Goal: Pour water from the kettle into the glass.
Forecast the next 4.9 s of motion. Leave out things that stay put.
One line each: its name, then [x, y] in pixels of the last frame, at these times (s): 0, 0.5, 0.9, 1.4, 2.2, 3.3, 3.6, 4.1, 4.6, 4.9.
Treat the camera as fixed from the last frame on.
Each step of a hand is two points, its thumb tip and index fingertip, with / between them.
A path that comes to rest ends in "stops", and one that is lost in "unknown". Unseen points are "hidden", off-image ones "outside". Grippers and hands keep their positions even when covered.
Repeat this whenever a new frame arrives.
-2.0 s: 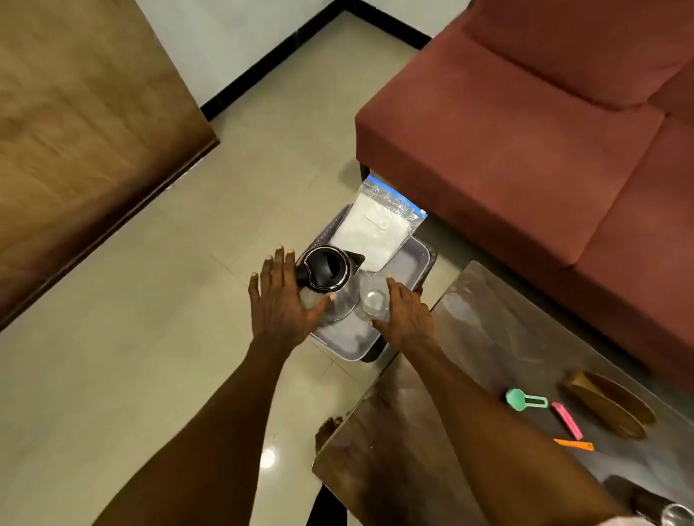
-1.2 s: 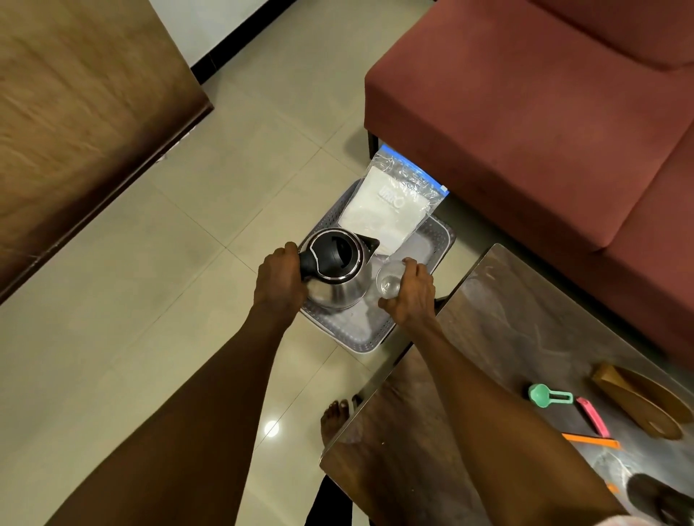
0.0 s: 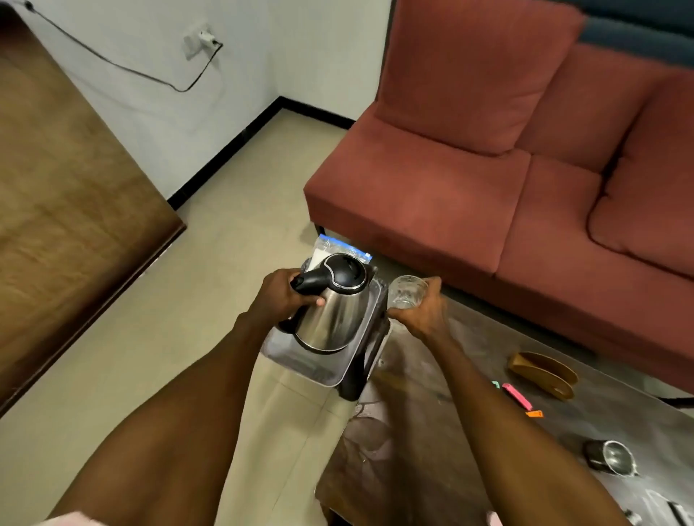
steel electric kettle: [334, 303] [412, 204] [506, 96] [584, 38] [529, 35] [558, 7] [540, 15] [541, 4] [538, 16] [554, 14]
clear drinking glass: [407, 295] [507, 224] [601, 173] [627, 170] [583, 177] [584, 169] [570, 173] [563, 169] [567, 173] [566, 174]
left hand: [326, 304]/[300, 296] [424, 184]/[370, 149] [565, 50]/outside outside [631, 0]/outside outside outside outside outside outside
right hand: [386, 311]/[419, 287] [477, 238]/[525, 197] [563, 192]/[628, 138] [582, 189]/[654, 128] [548, 183]/[611, 134] [543, 171]/[616, 122] [530, 173]/[602, 129] [522, 169]/[594, 128] [526, 174]/[600, 133] [525, 171]/[599, 131]

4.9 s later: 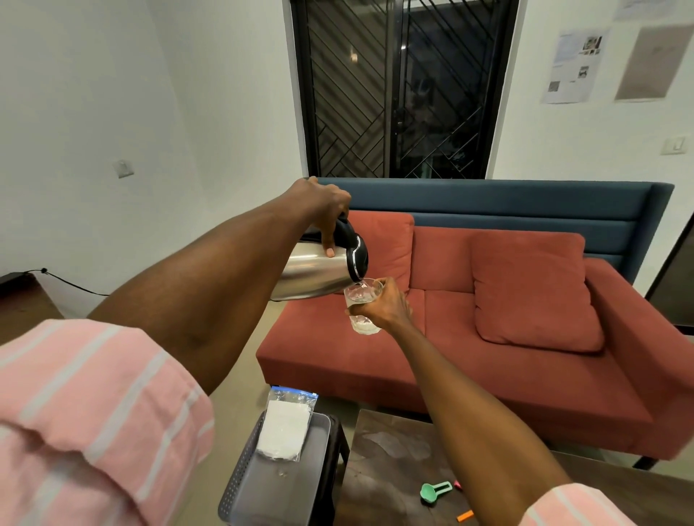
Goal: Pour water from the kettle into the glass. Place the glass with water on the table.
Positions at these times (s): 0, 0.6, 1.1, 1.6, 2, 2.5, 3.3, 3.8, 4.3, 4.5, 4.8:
steel electric kettle: [316, 265] [313, 264] [313, 266] [312, 269] [310, 267] [307, 270] [307, 293] [307, 359] [290, 439] [283, 458] [281, 480]
clear drinking glass: [365, 306] [363, 305] [363, 306] [364, 309] [363, 309] [363, 308] [367, 313] [357, 344] [325, 394] [316, 412] [312, 433]
left hand: [343, 259]/[340, 225] [338, 256]/[334, 221] [336, 256]/[337, 217] [336, 260]/[335, 225] [337, 260]/[335, 225] [331, 256]/[322, 225] [314, 272]/[295, 261] [310, 346]/[285, 343] [278, 431]/[258, 439] [269, 451]/[251, 457] [266, 473]/[250, 479]
right hand: [344, 309]/[375, 286] [343, 307]/[374, 284] [342, 308]/[375, 285] [344, 310]/[375, 288] [342, 310]/[374, 288] [342, 309]/[374, 288] [348, 314]/[379, 286] [340, 349]/[372, 324] [308, 403]/[339, 378] [300, 424]/[327, 398] [296, 447]/[322, 418]

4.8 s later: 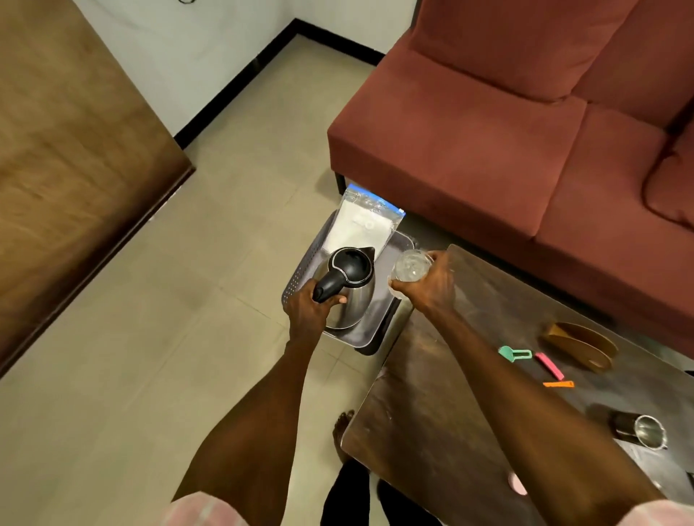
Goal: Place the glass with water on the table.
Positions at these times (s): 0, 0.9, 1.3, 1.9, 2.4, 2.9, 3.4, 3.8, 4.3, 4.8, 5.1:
steel electric kettle: [347, 285] [341, 284] [329, 278] stops
clear drinking glass: [411, 271] [418, 264] [460, 249] [606, 240] outside outside outside outside outside outside outside
left hand: [347, 297]/[325, 294] [353, 295]/[315, 263] [478, 303]/[447, 235] [632, 300]/[603, 229] outside outside outside outside outside outside outside
right hand: [388, 281]/[428, 256] [394, 277]/[434, 251] [437, 263]/[480, 232] [599, 257]/[648, 217] outside outside outside outside outside outside outside

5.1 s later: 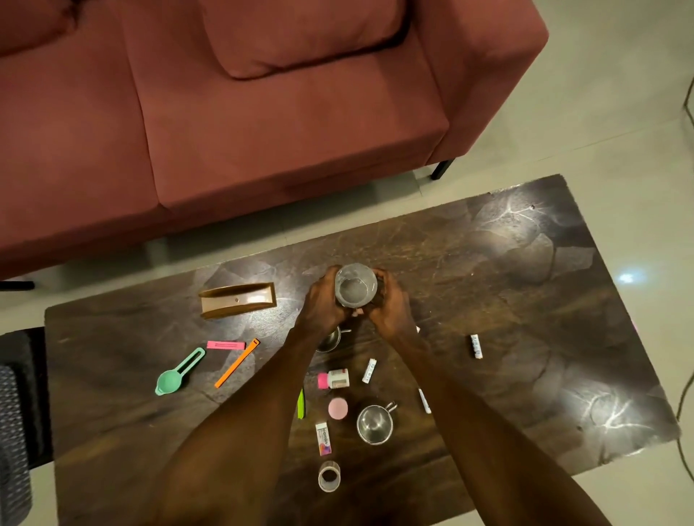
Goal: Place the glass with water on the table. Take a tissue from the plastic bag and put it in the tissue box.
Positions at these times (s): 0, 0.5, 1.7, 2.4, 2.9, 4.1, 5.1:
left hand: [365, 308]/[349, 270] [361, 307]/[350, 272] [288, 397]/[260, 347] [76, 515]/[42, 470] outside outside unknown
right hand: [362, 304]/[368, 274] [360, 301]/[370, 276] [335, 380]/[344, 333] [165, 459]/[151, 415] outside outside unknown

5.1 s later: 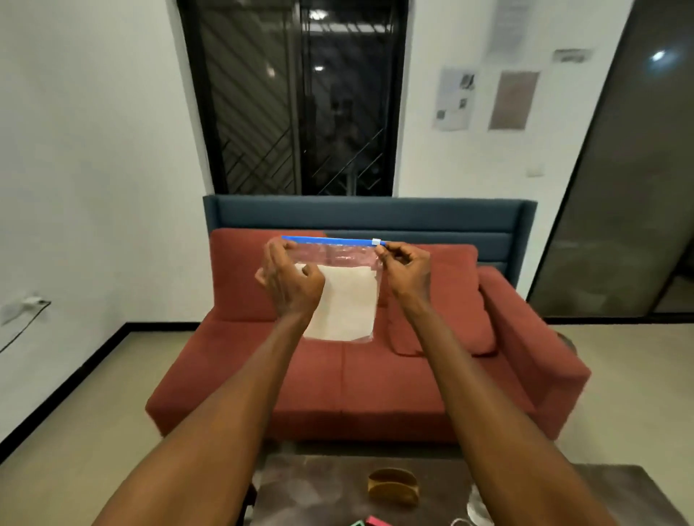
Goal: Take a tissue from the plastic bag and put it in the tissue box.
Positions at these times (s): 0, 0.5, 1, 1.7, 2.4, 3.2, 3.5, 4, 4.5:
clear zip bag with blue seal: [340, 291] [431, 290] [414, 299] [456, 308] [423, 317] [408, 331] [425, 329] [408, 346] [423, 344]
left hand: [306, 270]/[296, 251] [448, 210]/[446, 195] [436, 220]/[433, 218] [401, 250]/[409, 249] [435, 230]/[417, 258] [418, 256]/[418, 271] [414, 279]/[412, 279] [409, 275]/[410, 283] [403, 286]/[396, 290]
right hand: [378, 250]/[379, 245] [452, 216]/[451, 211] [443, 222]/[443, 219] [512, 242]/[509, 241] [431, 252]/[435, 256] [430, 281]/[428, 289] [420, 290]/[420, 291] [416, 290]/[415, 294] [458, 293]/[448, 290]

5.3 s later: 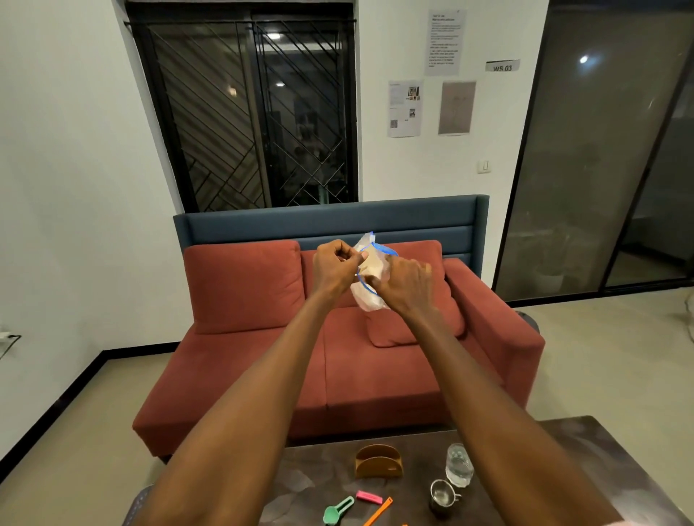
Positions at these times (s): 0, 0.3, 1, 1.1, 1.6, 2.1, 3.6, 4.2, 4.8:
clear zip bag with blue seal: [369, 277] [364, 281] [315, 306] [308, 308] [336, 339] [348, 356] outside outside outside
white paper tissue: hidden hidden hidden hidden [307, 283] [333, 253] [294, 471] outside [346, 458]
left hand: [362, 256]/[354, 263] [364, 262]/[355, 269] [329, 279]/[320, 287] [325, 281]/[316, 289] [292, 299]/[287, 305] [323, 314]/[312, 324] outside outside [318, 441]/[333, 449]
right hand: [367, 273]/[389, 274] [361, 271]/[387, 283] [329, 293]/[340, 291] [324, 294]/[334, 296] [314, 286]/[329, 296] [357, 239]/[358, 243] [313, 449]/[302, 442] [326, 523]/[341, 496] [358, 446]/[356, 438]

